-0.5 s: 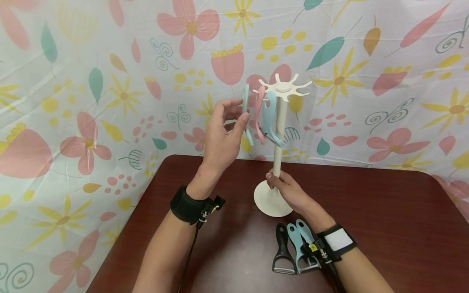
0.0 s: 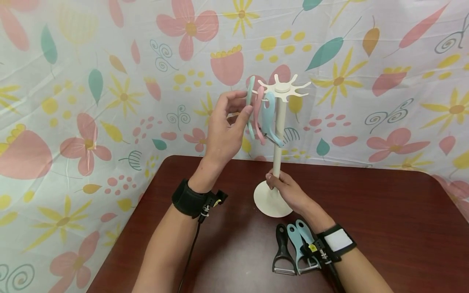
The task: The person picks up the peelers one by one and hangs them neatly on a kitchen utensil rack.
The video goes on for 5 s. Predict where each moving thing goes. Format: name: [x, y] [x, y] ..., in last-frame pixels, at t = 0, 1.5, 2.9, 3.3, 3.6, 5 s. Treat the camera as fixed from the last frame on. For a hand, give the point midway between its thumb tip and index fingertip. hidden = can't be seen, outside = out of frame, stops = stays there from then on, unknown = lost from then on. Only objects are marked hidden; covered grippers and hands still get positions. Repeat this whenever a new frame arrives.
pale green peeler: [250, 106] [257, 110] [257, 112] [257, 112] [257, 112] hidden
left hand: [255, 101] [263, 102] [258, 111] [247, 113] [245, 122] [295, 154]

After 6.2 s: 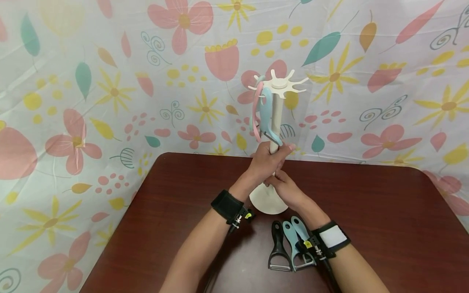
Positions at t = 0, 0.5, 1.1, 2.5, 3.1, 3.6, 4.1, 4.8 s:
right hand: [273, 179] [274, 181] [271, 177] [304, 209] [314, 233] stops

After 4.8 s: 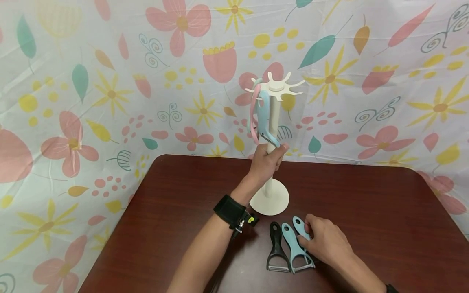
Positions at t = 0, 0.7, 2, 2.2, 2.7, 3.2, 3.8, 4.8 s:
light blue peeler: [303, 234] [308, 228] [299, 186] [298, 182] [298, 171] [297, 159] [294, 146] [286, 117]
right hand: [311, 236] [315, 229] [306, 188] [305, 181] [305, 169] [305, 159] [302, 146] [295, 116]

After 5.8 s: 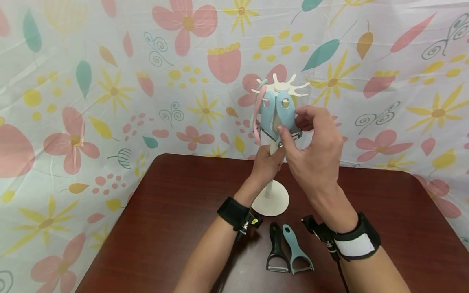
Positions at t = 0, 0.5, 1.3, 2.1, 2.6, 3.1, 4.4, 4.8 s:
right hand: [297, 119] [296, 123] [304, 143] [305, 181] [303, 203] [303, 217] [300, 239] [300, 242]

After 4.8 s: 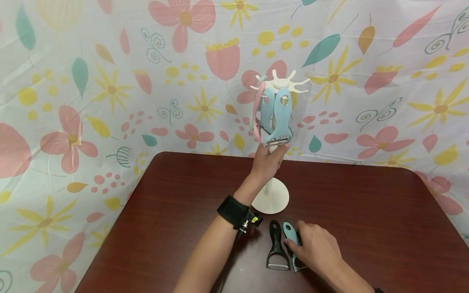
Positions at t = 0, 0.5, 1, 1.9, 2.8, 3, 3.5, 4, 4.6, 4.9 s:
teal blue peeler: [294, 244] [295, 243] [295, 243] [302, 219] [305, 193] [305, 185] [314, 166] [319, 145] [319, 125] [315, 116]
right hand: [300, 240] [300, 240] [301, 239] [307, 215] [309, 189] [310, 182] [320, 163] [328, 140] [328, 119] [321, 109]

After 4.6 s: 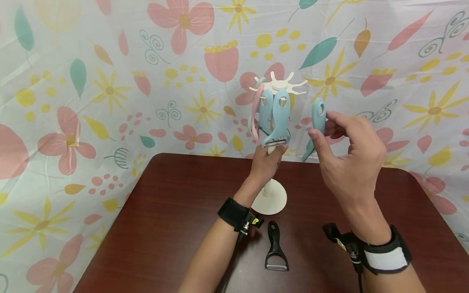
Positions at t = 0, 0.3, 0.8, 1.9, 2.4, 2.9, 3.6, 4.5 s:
teal blue peeler: [317, 126] [313, 117] [300, 112] [296, 114] stops
right hand: [325, 120] [319, 110] [308, 105] [304, 112] [304, 113] [307, 123] [306, 147] [290, 188]

